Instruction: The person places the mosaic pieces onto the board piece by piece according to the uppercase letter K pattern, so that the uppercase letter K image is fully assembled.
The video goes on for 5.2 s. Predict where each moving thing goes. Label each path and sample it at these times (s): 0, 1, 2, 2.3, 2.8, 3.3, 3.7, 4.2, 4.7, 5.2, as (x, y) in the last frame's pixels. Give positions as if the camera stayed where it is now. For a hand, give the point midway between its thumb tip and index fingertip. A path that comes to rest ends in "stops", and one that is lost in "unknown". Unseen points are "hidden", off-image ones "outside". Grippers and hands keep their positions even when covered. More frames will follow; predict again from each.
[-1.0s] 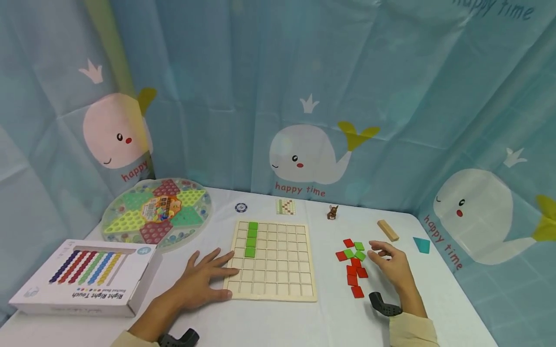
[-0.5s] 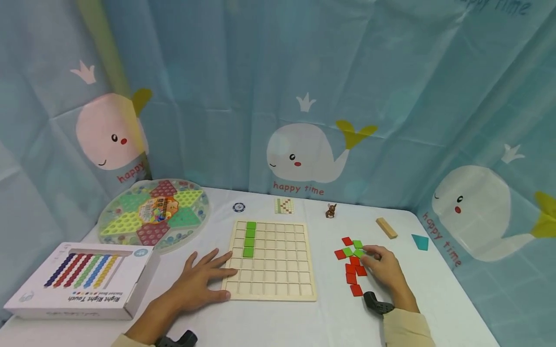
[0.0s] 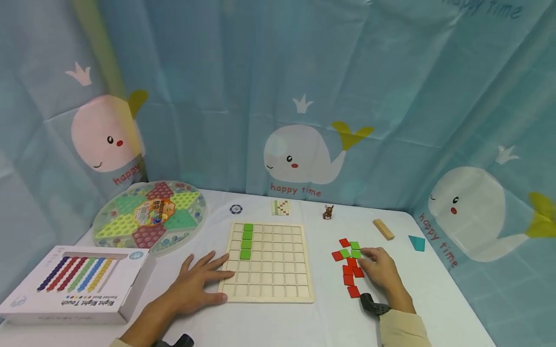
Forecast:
green square tile: (356, 254) (355, 254) (349, 235) (336, 236) (305, 236) (270, 242) (255, 247) (245, 262) stops
right hand: (358, 258) (355, 259) (349, 239) (336, 240) (304, 241) (266, 247) (251, 252) (241, 265) stops

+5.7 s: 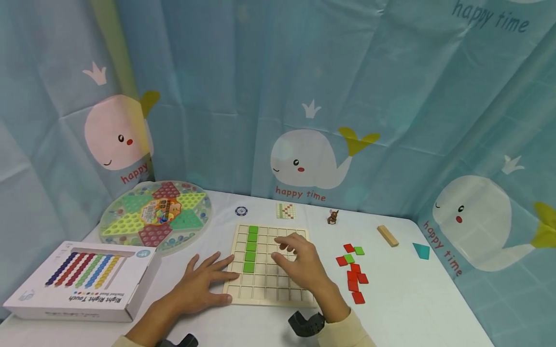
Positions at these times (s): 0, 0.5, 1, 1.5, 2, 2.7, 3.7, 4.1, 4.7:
green square tile: (349, 258) (349, 258) (349, 258) (349, 258) (350, 259) (354, 240) (277, 257) (255, 268) (248, 279)
right hand: (267, 250) (313, 240) (347, 245) (348, 255) (345, 263) (349, 241) (269, 262) (247, 272) (240, 282)

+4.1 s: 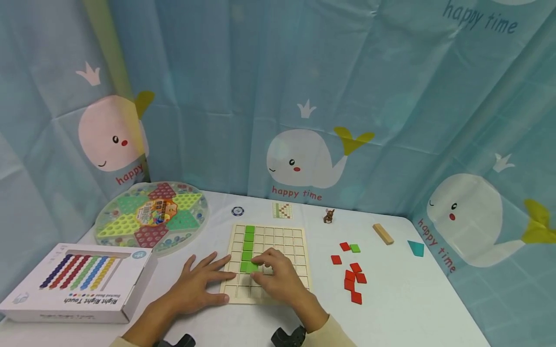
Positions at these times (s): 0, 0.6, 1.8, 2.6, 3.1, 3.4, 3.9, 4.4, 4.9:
green square tile: (252, 267) (245, 278) stops
green square tile: (355, 248) (355, 248) (355, 248) (355, 248) (355, 248) (355, 248) (358, 245) (355, 240) (331, 247)
right hand: (244, 271) (237, 282) (248, 266) (342, 229) (354, 244) (352, 250) (355, 249) (350, 243) (325, 252)

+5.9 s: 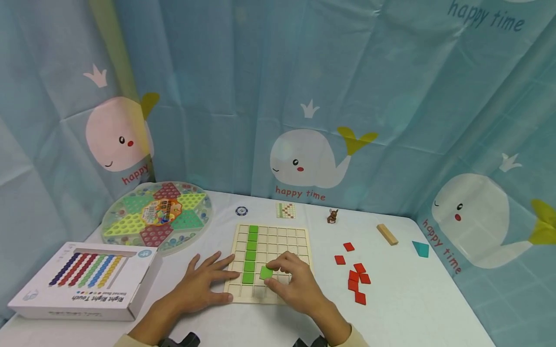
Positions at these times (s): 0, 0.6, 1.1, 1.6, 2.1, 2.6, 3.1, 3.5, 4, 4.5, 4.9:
green square tile: (266, 273) (250, 285) (247, 290) stops
red square tile: (340, 259) (340, 259) (340, 259) (340, 259) (340, 259) (340, 259) (340, 259) (339, 259) (328, 241) (307, 229) (296, 229)
right hand: (258, 279) (241, 291) (239, 294) (244, 288) (292, 251) (338, 245) (338, 259) (338, 262) (325, 245) (303, 231) (292, 231)

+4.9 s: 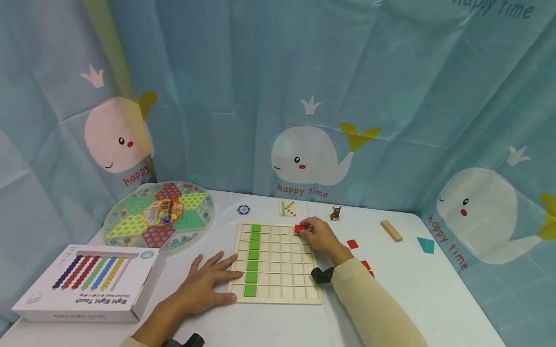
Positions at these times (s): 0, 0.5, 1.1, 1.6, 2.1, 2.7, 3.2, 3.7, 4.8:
red square tile: (352, 244) (352, 244) (352, 244) (352, 244) (352, 244) (352, 243) (354, 235) (339, 226) (294, 234)
right hand: (295, 230) (290, 230) (297, 225) (326, 221) (344, 230) (350, 247) (352, 239) (336, 230) (289, 236)

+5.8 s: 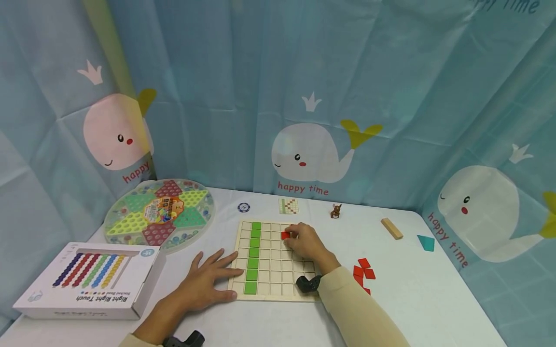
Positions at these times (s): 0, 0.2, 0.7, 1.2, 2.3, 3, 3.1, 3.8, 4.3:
red square tile: (367, 291) (367, 291) (367, 291) (367, 291) (367, 291) (366, 287) (366, 285) (348, 260) (319, 249)
right hand: (279, 236) (283, 233) (309, 232) (342, 248) (361, 296) (364, 290) (364, 288) (345, 265) (316, 254)

